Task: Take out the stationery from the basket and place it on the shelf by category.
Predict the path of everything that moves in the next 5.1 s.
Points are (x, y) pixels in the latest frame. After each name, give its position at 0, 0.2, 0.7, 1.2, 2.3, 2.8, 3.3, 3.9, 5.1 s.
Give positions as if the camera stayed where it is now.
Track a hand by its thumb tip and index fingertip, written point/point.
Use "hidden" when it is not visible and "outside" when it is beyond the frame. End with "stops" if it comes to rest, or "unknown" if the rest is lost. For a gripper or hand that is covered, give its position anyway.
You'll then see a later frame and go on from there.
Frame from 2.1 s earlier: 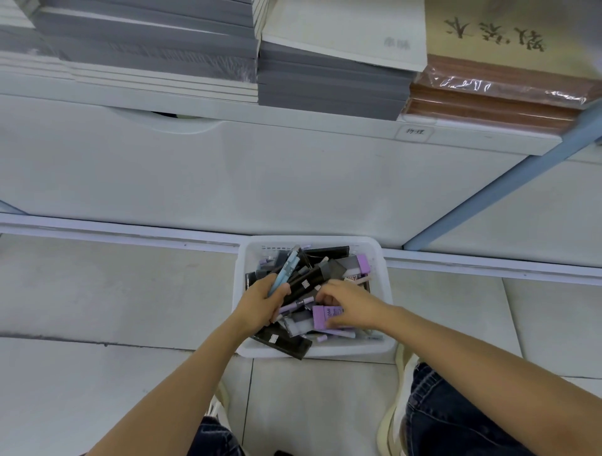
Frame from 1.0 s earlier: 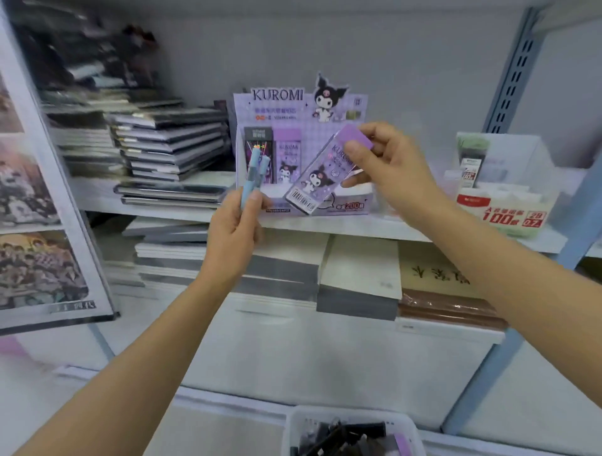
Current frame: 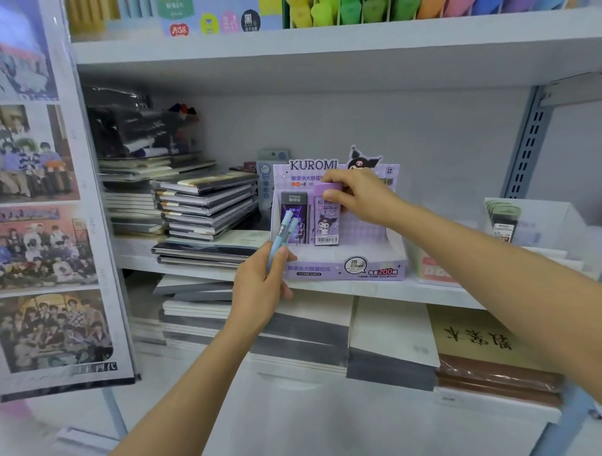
purple Kuromi lead case: (326, 214) (321, 215) (324, 216) (324, 220) (311, 220) stops
light blue pen: (282, 241) (283, 239) (282, 240) (283, 240) (477, 173) (483, 240) (449, 204) (438, 201) (427, 208)
light blue pen: (277, 238) (279, 237) (278, 237) (278, 237) (372, 225) (377, 233) (397, 203) (393, 206) (476, 169)
left hand: (282, 244)/(295, 259) (282, 245)/(294, 259) (283, 244)/(295, 259) (284, 244)/(294, 259) (380, 234)/(396, 247) (385, 238)/(397, 251) (427, 219)/(411, 215) (419, 220)/(413, 221) (447, 244)/(439, 225)
right hand: (324, 191)/(322, 189) (323, 194)/(320, 192) (321, 196)/(319, 189) (326, 206)/(321, 184) (493, 137)/(490, 147) (485, 201)/(479, 213) (446, 184)/(447, 184) (430, 180)/(434, 183) (501, 144)/(495, 136)

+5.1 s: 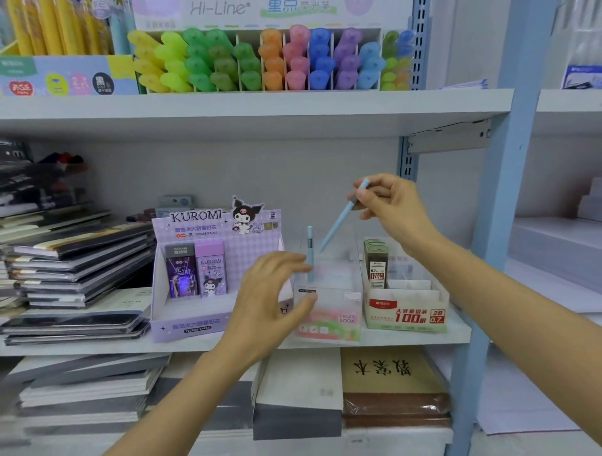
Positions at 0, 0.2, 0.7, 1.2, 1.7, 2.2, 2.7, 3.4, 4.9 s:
light blue pen: (343, 215) (327, 243) (318, 247) (310, 249) stops
left hand: (316, 291)/(312, 272) (317, 305)/(317, 287) (319, 308)/(318, 289) (317, 313)/(315, 280) outside outside outside outside outside
right hand: (359, 193)/(355, 186) (333, 220)/(331, 213) (320, 224)/(322, 217) (325, 221)/(318, 222) outside outside outside outside outside/(308, 449)

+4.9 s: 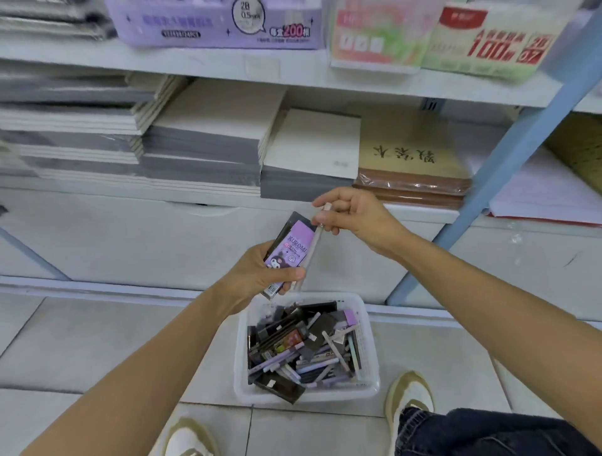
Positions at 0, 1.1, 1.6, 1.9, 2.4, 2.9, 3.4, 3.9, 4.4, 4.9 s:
purple Kuromi lead case: (288, 256) outside outside outside outside outside outside outside outside outside
dark lead case with orange label: (285, 237) outside outside outside outside outside outside outside outside outside
pale pinkish-gray pen: (312, 244) outside outside outside stops
left hand: (303, 275)/(298, 262) outside outside outside outside outside outside outside outside outside
right hand: (318, 218)/(316, 208) outside outside outside outside outside outside outside outside outside

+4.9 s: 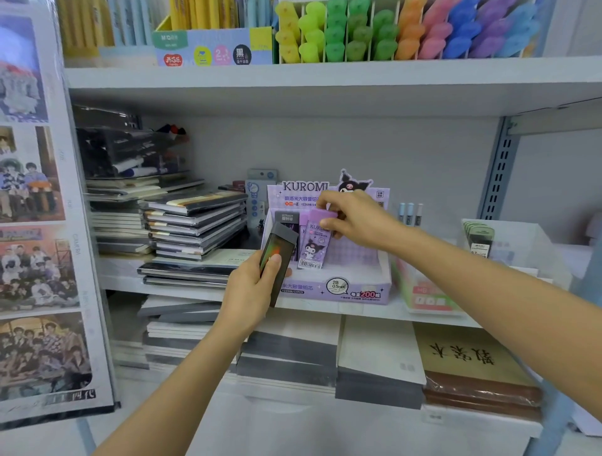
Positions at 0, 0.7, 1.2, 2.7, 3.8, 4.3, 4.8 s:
dark lead case with orange label: (277, 260) (276, 259) (280, 251) (287, 237) hidden hidden hidden
left hand: (276, 252)/(285, 257) (275, 250)/(284, 252) (281, 245)/(291, 249) (274, 314)/(284, 278) outside outside outside
right hand: (320, 222)/(321, 215) (315, 228)/(311, 209) (317, 199)/(316, 198) (285, 219)/(283, 199) outside outside outside

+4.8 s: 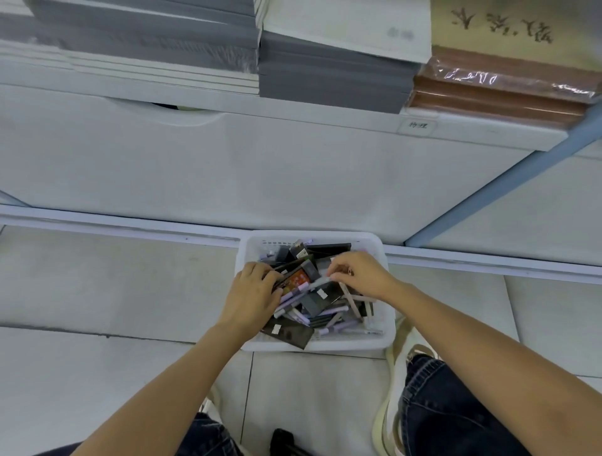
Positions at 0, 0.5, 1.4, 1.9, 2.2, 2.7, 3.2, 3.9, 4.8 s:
dark lead case with orange label: (296, 279) (296, 279) (281, 270) (287, 272) (285, 271) (283, 226) outside hidden hidden
purple Kuromi lead case: (349, 260) (349, 260) (349, 260) (335, 263) (332, 269) (319, 243) outside hidden hidden
left hand: (281, 283)/(281, 271) (275, 262)/(277, 274) (288, 278)/(286, 276) (292, 279)/(291, 277) (289, 278)/(289, 278) (301, 249)/(291, 241) outside unknown
right hand: (330, 275)/(327, 275) (309, 256)/(311, 242) (357, 285)/(359, 284) (346, 286)/(348, 253) (339, 283)/(339, 264) (319, 241)/(326, 238) outside unknown

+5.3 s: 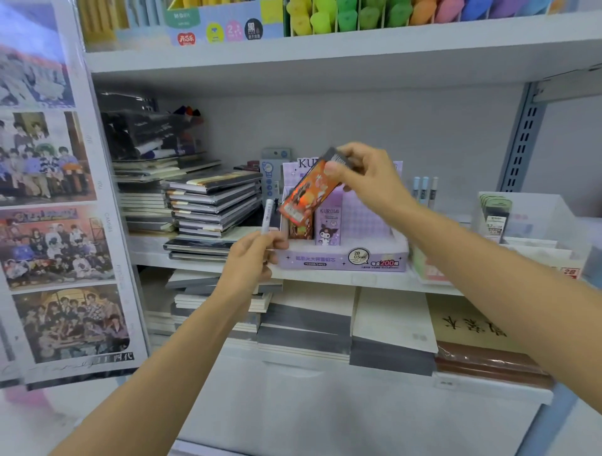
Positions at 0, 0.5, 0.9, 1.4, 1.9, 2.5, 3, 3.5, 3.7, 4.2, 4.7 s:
dark lead case with orange label: (312, 186) (302, 214) stops
light gray pen: (267, 221) (273, 227) (271, 229) (294, 220) (352, 206) (433, 253) (468, 187) (450, 203) (448, 202) (454, 202) (447, 202)
left hand: (272, 234)/(286, 237) (270, 237)/(287, 240) (270, 239)/(287, 243) (291, 231)/(304, 237) (330, 202)/(333, 196) (454, 219)/(452, 203) (432, 264)/(442, 216) (423, 264)/(442, 224) stops
right hand: (327, 166)/(326, 163) (297, 194)/(299, 188) (295, 200)/(296, 183) (298, 184)/(292, 177) (398, 218)/(391, 215) (441, 189)/(434, 190) (489, 141)/(490, 138) (455, 167)/(456, 167) (452, 166)/(452, 165) stops

